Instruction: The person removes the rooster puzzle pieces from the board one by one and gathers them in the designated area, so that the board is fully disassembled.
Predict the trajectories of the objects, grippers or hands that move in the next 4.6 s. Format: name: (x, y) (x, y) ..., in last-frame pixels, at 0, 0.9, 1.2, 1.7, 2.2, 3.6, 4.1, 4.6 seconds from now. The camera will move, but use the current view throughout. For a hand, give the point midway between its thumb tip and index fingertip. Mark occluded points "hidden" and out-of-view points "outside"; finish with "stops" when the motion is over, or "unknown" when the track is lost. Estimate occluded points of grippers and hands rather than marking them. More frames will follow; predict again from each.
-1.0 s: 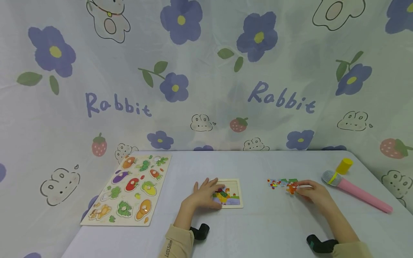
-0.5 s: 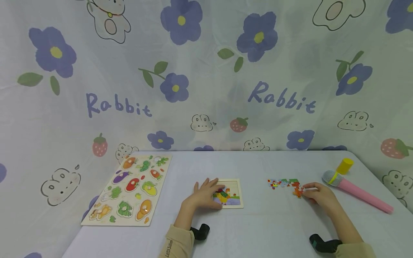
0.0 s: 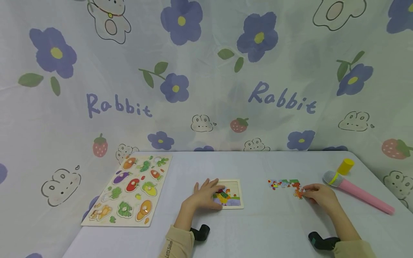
right hand: (303, 193) (289, 184) (281, 184) (264, 183) (253, 184) (222, 196) (222, 193) (225, 186)

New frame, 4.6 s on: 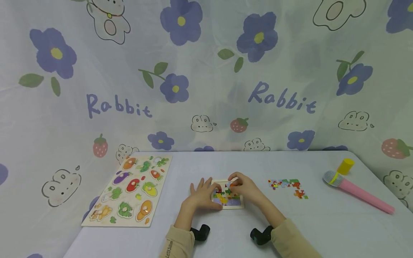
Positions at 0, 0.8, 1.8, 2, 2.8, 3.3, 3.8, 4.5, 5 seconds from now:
green and red rooster body puzzle piece: (229, 191) (256, 189) (287, 188) (290, 187) (289, 195) stops
right hand: (225, 186) (252, 184) (286, 183) (290, 181) (289, 193) (282, 186) (262, 183) (231, 186) (222, 190)

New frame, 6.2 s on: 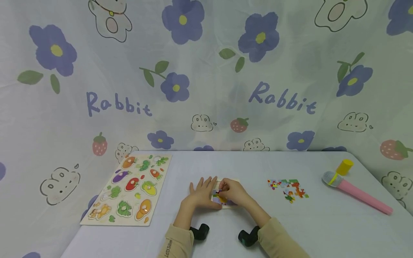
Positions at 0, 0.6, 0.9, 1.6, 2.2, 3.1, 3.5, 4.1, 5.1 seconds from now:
dark purple and green edge puzzle piece: (217, 193) (222, 189) (232, 188) (251, 182) (265, 178) (275, 191) (276, 192) stops
right hand: (216, 194) (221, 188) (231, 186) (250, 179) (264, 175) (276, 193) (277, 191) (264, 178) (237, 189)

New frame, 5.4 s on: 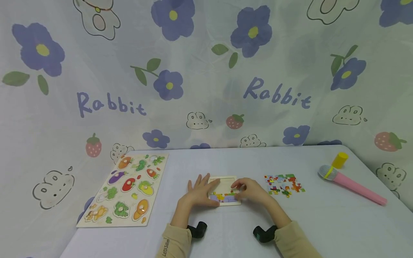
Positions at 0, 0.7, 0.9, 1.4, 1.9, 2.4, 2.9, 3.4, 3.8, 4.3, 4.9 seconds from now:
lavender and green corner puzzle piece: (231, 199) (232, 197) (233, 196) (241, 188) (260, 183) (278, 184) (294, 190) (305, 201) stops
left hand: (215, 194) (219, 202) unknown
right hand: (230, 194) (229, 198) (229, 196) (237, 184) (258, 179) (278, 181) (295, 187) (306, 199) (305, 200) (301, 193) (280, 181)

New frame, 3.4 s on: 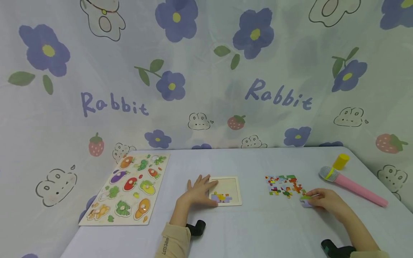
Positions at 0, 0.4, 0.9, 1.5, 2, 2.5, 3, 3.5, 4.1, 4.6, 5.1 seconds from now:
yellow and lavender edge puzzle piece: (224, 199) (224, 199) (224, 199) (224, 199) (224, 199) (224, 199) (224, 199) (224, 199) (222, 198) (227, 190) (241, 186)
right hand: (307, 200) (306, 201) (302, 194) (281, 181) (263, 182) (250, 184) (238, 187) (223, 196) (222, 201) (226, 191) (240, 187)

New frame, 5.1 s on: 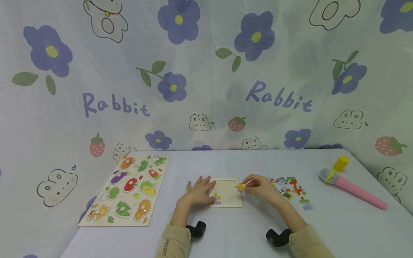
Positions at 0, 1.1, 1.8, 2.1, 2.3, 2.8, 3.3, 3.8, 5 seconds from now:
yellow and lavender edge puzzle piece: (241, 187) (271, 188) (291, 203) stops
right hand: (241, 188) (271, 189) (291, 203) (292, 205) (292, 203) (282, 192) (268, 190) (253, 188) (223, 193)

